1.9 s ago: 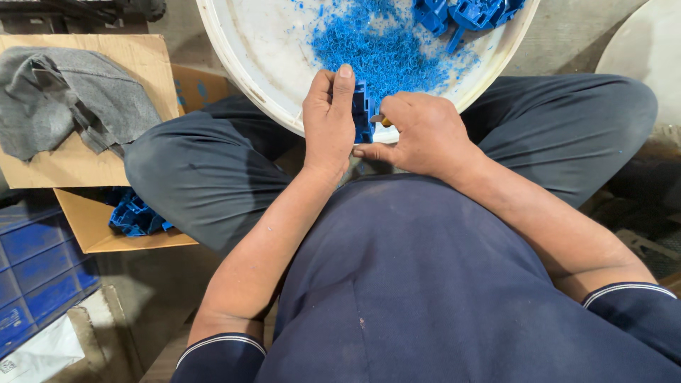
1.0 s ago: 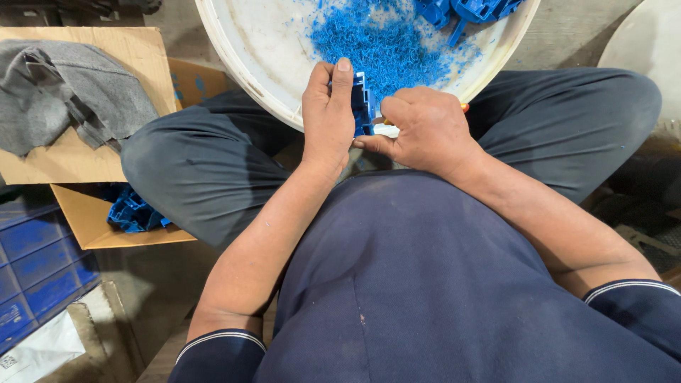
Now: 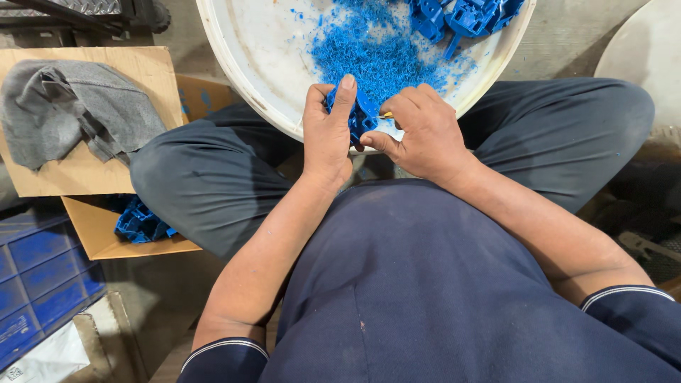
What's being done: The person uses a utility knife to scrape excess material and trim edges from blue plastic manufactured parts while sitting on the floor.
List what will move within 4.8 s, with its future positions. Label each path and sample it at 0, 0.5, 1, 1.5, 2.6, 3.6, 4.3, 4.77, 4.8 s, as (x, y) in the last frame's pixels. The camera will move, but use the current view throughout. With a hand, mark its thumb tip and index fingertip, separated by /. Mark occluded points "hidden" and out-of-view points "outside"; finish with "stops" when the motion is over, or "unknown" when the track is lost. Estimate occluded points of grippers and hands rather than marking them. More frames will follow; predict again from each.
blue plastic housing part: (358, 113) (357, 115) (349, 117) (360, 107) (361, 118) (355, 115) (403, 57) (356, 25) (354, 30)
yellow utility knife: (410, 115) (410, 117) (402, 146) (407, 127) (411, 125) (410, 126) (446, 70) (434, 59) (431, 61)
left hand: (345, 81)/(341, 95) (350, 83)/(342, 99) (340, 82)/(336, 97) (343, 86)/(339, 90) (336, 83)/(346, 102) (324, 84)/(342, 92) (397, 32)/(388, 44) outside/(339, 6) outside/(333, 9)
right hand: (360, 144)/(386, 116) (360, 148)/(384, 121) (360, 156)/(385, 152) (364, 131)/(390, 130) (362, 153)/(391, 127) (372, 149)/(384, 123) (419, 81)/(427, 52) (417, 62)/(407, 45) (414, 65)/(402, 55)

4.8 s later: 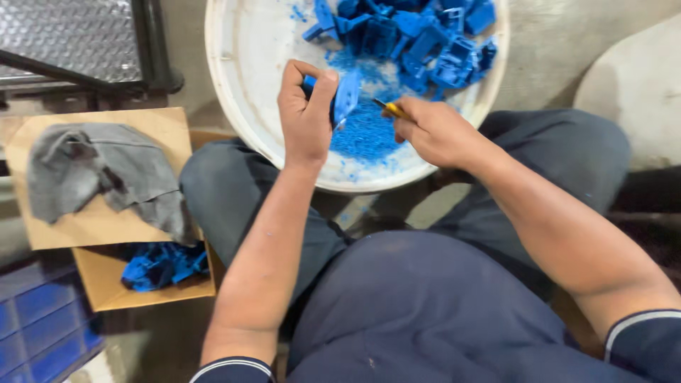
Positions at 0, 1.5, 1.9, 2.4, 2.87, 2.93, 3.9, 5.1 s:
blue plastic housing part: (342, 98) (355, 111) (353, 110) (353, 113) (358, 113) (359, 113) (349, 116) (353, 105)
yellow utility knife: (410, 117) (391, 143) (394, 140) (394, 139) (390, 144) (391, 143) (389, 144) (393, 137)
left hand: (330, 71)/(324, 83) (344, 91)/(338, 94) (339, 91)/(335, 93) (339, 93)/(335, 93) (343, 92)/(339, 93) (344, 92)/(340, 94) (338, 94)/(334, 94) (344, 87)/(339, 98)
right hand: (396, 121)/(385, 113) (373, 148)/(367, 133) (376, 144)/(370, 128) (377, 139)/(375, 127) (373, 147)/(370, 130) (373, 147)/(371, 130) (376, 146)/(368, 133) (378, 140)/(372, 131)

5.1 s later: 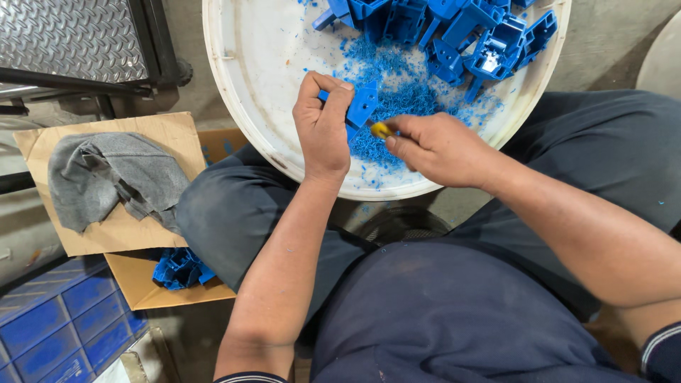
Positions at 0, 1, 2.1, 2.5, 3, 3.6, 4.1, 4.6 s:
blue plastic housing part: (358, 106) (352, 107) (359, 105) (340, 101) (359, 126) (359, 126) (355, 119) (359, 127)
yellow utility knife: (404, 138) (404, 131) (407, 106) (425, 98) (413, 134) (405, 132) (405, 124) (406, 133)
left hand: (346, 85)/(340, 99) (336, 85)/(331, 104) (382, 111)/(360, 78) (378, 117)/(341, 69) (385, 159)/(375, 106) (386, 158)/(379, 112) (393, 138)/(372, 102) (392, 160)/(378, 111)
right hand: (387, 144)/(381, 131) (387, 136)/(385, 122) (388, 104)/(383, 115) (410, 102)/(400, 84) (399, 144)/(394, 129) (393, 144)/(394, 123) (395, 134)/(390, 119) (391, 145)/(394, 125)

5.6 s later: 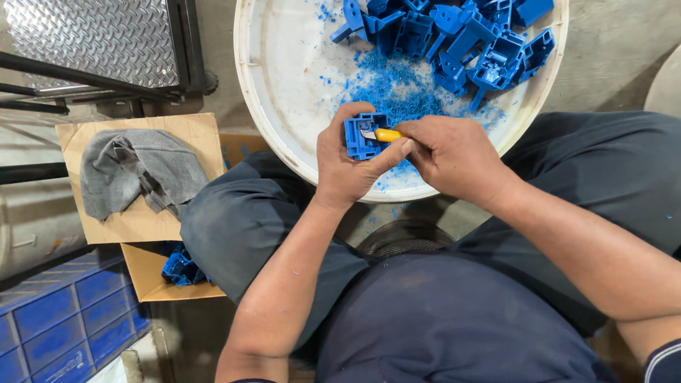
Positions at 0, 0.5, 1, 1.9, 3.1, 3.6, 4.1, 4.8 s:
left hand: (405, 146)/(376, 116) (395, 151)/(366, 105) (393, 164)/(374, 117) (394, 164)/(375, 119) (394, 154)/(373, 118) (383, 147)/(368, 113) (384, 149)/(371, 114) (400, 146)/(373, 117)
right hand: (404, 147)/(396, 129) (405, 137)/(411, 132) (399, 147)/(401, 138) (397, 146)/(401, 137) (397, 141)/(402, 135) (401, 132)/(405, 131) (399, 134)/(404, 135) (403, 138)/(395, 116)

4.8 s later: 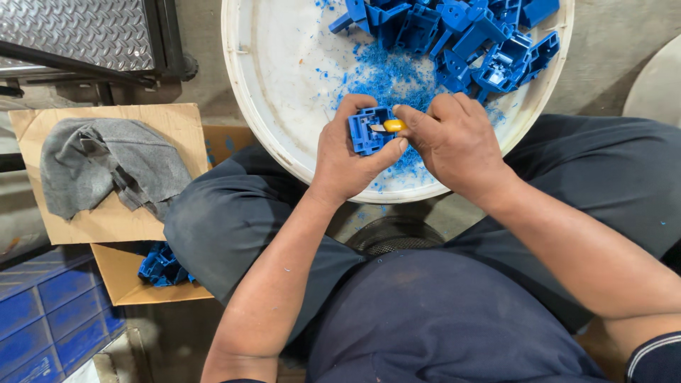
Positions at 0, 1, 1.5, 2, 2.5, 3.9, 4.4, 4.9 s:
left hand: (403, 143)/(376, 111) (414, 145)/(379, 110) (405, 139)/(377, 105) (400, 147)/(376, 107) (403, 147)/(378, 110) (391, 162)/(385, 119) (396, 152)/(381, 114) (395, 158)/(383, 115)
right hand: (405, 135)/(399, 112) (401, 137)/(407, 136) (406, 131)/(405, 128) (403, 137)/(398, 120) (401, 136)/(398, 119) (397, 150)/(399, 129) (399, 146)/(396, 126) (400, 140)/(402, 134)

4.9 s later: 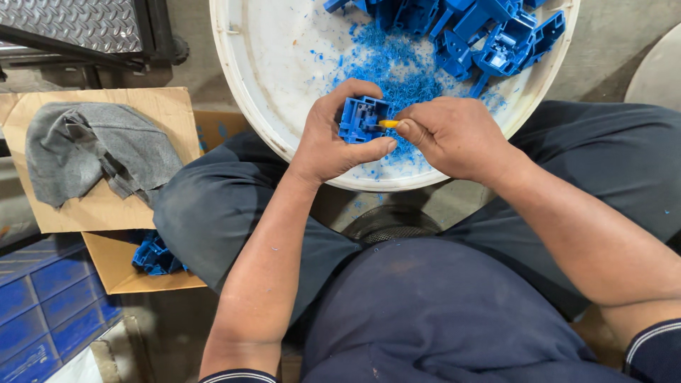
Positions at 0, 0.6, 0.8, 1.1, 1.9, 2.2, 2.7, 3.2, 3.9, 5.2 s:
blue plastic housing part: (364, 119) (367, 125) (367, 123) (368, 131) (371, 121) (372, 122) (410, 118) (392, 107) (372, 115) (370, 114)
yellow utility knife: (412, 127) (409, 136) (412, 133) (431, 121) (432, 116) (432, 118) (450, 110) (436, 106) (443, 120) (463, 133)
left hand: (393, 147)/(381, 103) (393, 152)/(386, 108) (392, 151)/(384, 108) (395, 163)/(383, 107) (376, 143)/(375, 88) (378, 137)/(368, 83) (417, 149)/(404, 108) (420, 150)/(378, 86) (365, 123)/(363, 91) (381, 126)/(374, 103)
right hand: (399, 128)/(400, 123) (394, 142)/(399, 133) (397, 139)/(398, 132) (417, 122)/(414, 128) (433, 103)/(404, 94) (438, 98)/(405, 95) (432, 103)/(432, 111) (432, 88)/(417, 95) (415, 111)/(417, 103) (390, 145)/(426, 124)

